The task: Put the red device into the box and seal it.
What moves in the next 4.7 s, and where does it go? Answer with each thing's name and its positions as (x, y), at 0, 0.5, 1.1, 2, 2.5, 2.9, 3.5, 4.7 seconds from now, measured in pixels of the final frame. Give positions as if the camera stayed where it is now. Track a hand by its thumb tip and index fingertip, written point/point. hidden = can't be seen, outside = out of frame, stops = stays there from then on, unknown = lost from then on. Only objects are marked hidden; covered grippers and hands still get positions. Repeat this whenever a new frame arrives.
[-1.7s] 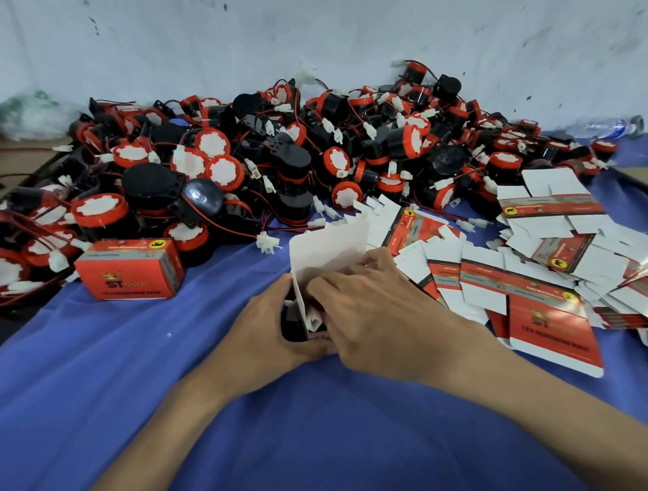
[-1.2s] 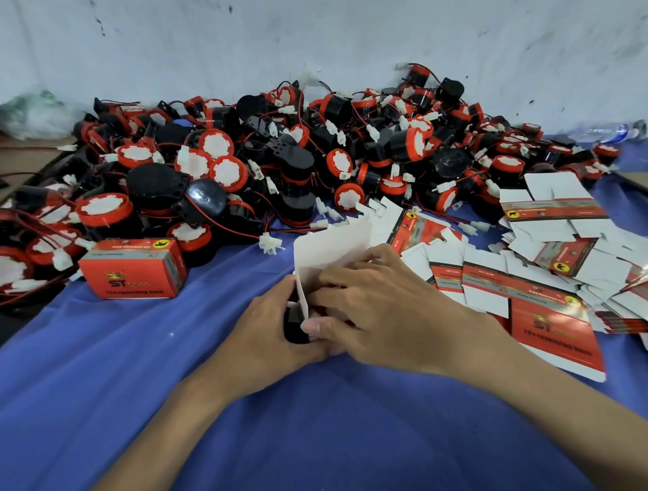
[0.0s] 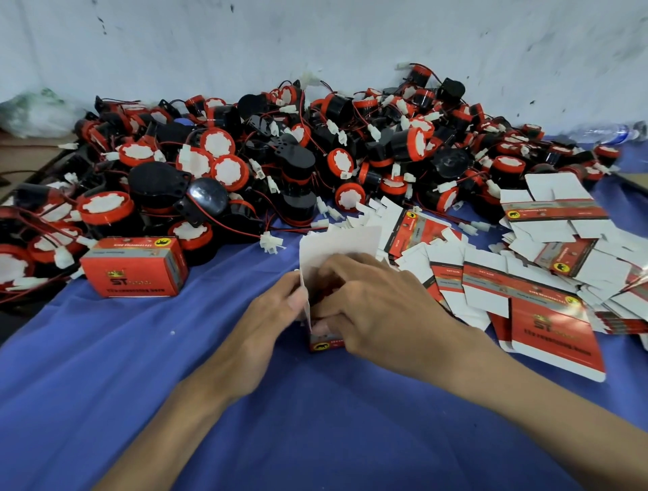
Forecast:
red cardboard box: (332, 294) (336, 290) (348, 314) (350, 320) (348, 326) (347, 325) (342, 319) (353, 288)
left hand: (316, 290)/(344, 280) (323, 286)/(331, 288) (340, 299)/(341, 269) (345, 321)/(353, 283) (343, 328)/(353, 291) (340, 328)/(356, 287) (327, 318)/(337, 306) (324, 284)/(330, 274)
right hand: (306, 318)/(298, 322) (314, 359)/(322, 329) (383, 314)/(383, 281) (365, 319)/(357, 289) (369, 324)/(362, 295) (371, 324)/(367, 293) (372, 329)/(365, 316) (383, 307)/(369, 290)

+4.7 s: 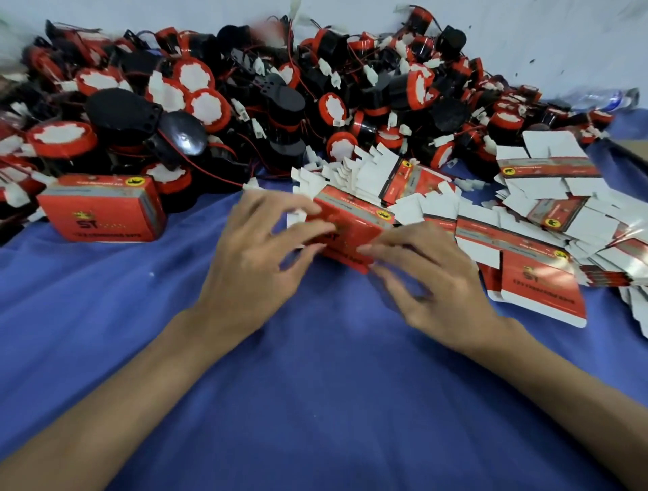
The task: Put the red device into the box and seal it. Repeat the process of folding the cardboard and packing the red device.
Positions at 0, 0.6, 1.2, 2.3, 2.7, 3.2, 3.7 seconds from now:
red cardboard box: (349, 228) (362, 259) (382, 259) (148, 202) (168, 210) stops
red cardboard box: (520, 261) (520, 261) (520, 261) (531, 262) (532, 256) (396, 244) (356, 312)
left hand: (315, 231)/(323, 220) (379, 292)/(346, 198) (408, 304)/(371, 226) (207, 215)/(229, 190) (299, 256)/(303, 251) (301, 214)/(306, 198) (343, 314)/(360, 279)
right hand: (377, 255)/(363, 238) (383, 222)/(340, 268) (393, 247)/(387, 230) (419, 249)/(441, 225) (442, 256)/(430, 229) (473, 185)/(466, 177) (397, 244)/(378, 235)

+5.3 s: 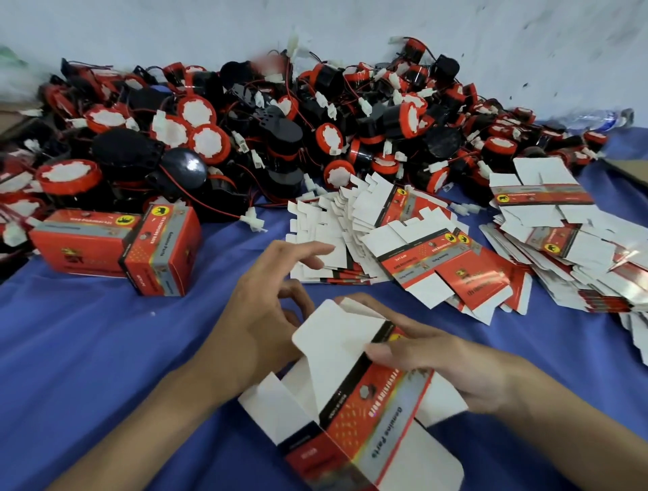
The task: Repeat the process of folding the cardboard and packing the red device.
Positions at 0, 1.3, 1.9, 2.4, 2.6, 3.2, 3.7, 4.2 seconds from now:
red cardboard box: (359, 405) (353, 326) (350, 326) (356, 334) (357, 335) (359, 344) (359, 349) (376, 330)
left hand: (341, 313)/(341, 246) (348, 302)/(328, 259) (337, 296)/(322, 261) (338, 280)/(370, 277) (345, 277)/(356, 286) (347, 296)/(362, 277) (368, 304)/(356, 327) (375, 310)/(381, 303)
right hand: (365, 367)/(331, 304) (364, 297)/(368, 269) (356, 305)/(384, 250) (370, 288)/(355, 263) (379, 287)/(358, 271) (379, 292)/(374, 318) (379, 289)/(367, 318) (402, 255)/(388, 284)

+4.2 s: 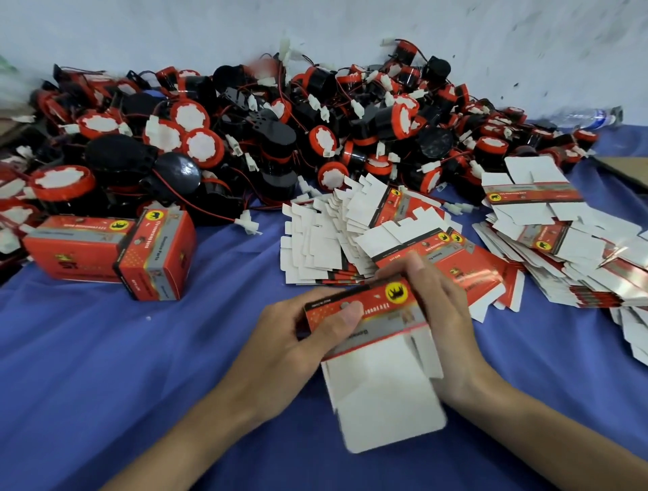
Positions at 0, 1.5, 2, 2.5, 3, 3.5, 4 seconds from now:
red cardboard box: (370, 329) (236, 234) (258, 252) (295, 287) (291, 285) (286, 290) (295, 293)
red and black horn device: (176, 177) hidden (345, 205) (351, 190) (358, 128) (270, 276) (279, 285)
left hand: (367, 310)/(375, 303) (252, 251)/(206, 205) (266, 274)/(256, 228) (300, 318)/(288, 240) (301, 310)/(284, 237) (305, 322)/(277, 256) (295, 283)/(293, 236)
right hand: (394, 255)/(381, 284) (265, 235)/(249, 207) (442, 150)/(442, 161) (336, 209)/(348, 178) (362, 127)/(346, 108) (287, 287)/(259, 243) (314, 282)/(270, 244)

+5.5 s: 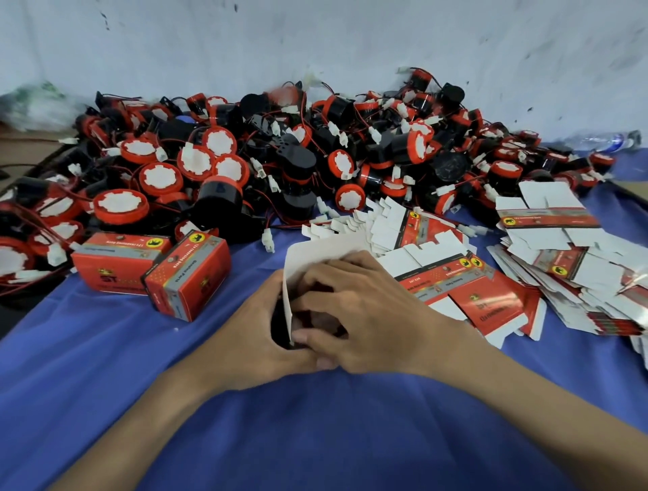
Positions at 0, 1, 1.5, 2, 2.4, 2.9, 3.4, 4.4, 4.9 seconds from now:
red cardboard box: (316, 299) (318, 301) (317, 304) (318, 307) (322, 314) (334, 318) (328, 317) (339, 318) (211, 303)
red cardboard box: (458, 286) (458, 286) (458, 286) (458, 286) (458, 286) (458, 286) (458, 286) (458, 286) (449, 277)
red and black horn device: (319, 322) (315, 326) (320, 319) (319, 316) (328, 308) (332, 326) hidden hidden hidden
left hand: (336, 363)/(331, 272) (294, 285)/(324, 272) (302, 277)/(318, 271) (295, 290)/(300, 311) (323, 294)/(325, 275) (318, 303)/(333, 270) (333, 318)/(335, 277) (344, 339)/(334, 286) (246, 310)/(228, 298)
right hand: (294, 328)/(298, 320) (291, 331)/(291, 332) (295, 322)/(286, 320) (302, 314)/(292, 324) (371, 258)/(356, 247) (371, 292)/(371, 251) (347, 313)/(343, 280) (351, 324)/(347, 292) (397, 294)/(419, 254)

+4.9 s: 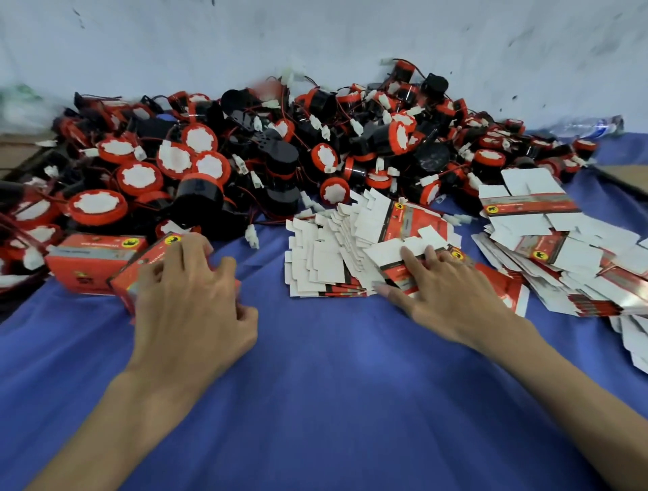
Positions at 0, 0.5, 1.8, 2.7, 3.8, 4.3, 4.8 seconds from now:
red cardboard box: (187, 299) (157, 316) stops
red cardboard box: (430, 265) (343, 273) (353, 326) (338, 347) (347, 349) (342, 360) (340, 358)
left hand: (229, 306)/(211, 295) (298, 271)/(304, 240) (355, 344)/(362, 338) (295, 302)/(313, 289) (324, 335)/(324, 266) (314, 319)/(310, 325) (315, 299)/(294, 299)
right hand: (381, 284)/(404, 244) (390, 275)/(358, 259) (354, 280)/(350, 239) (337, 382)/(324, 264) (353, 339)/(329, 291) (339, 341)/(340, 322) (342, 343)/(325, 303)

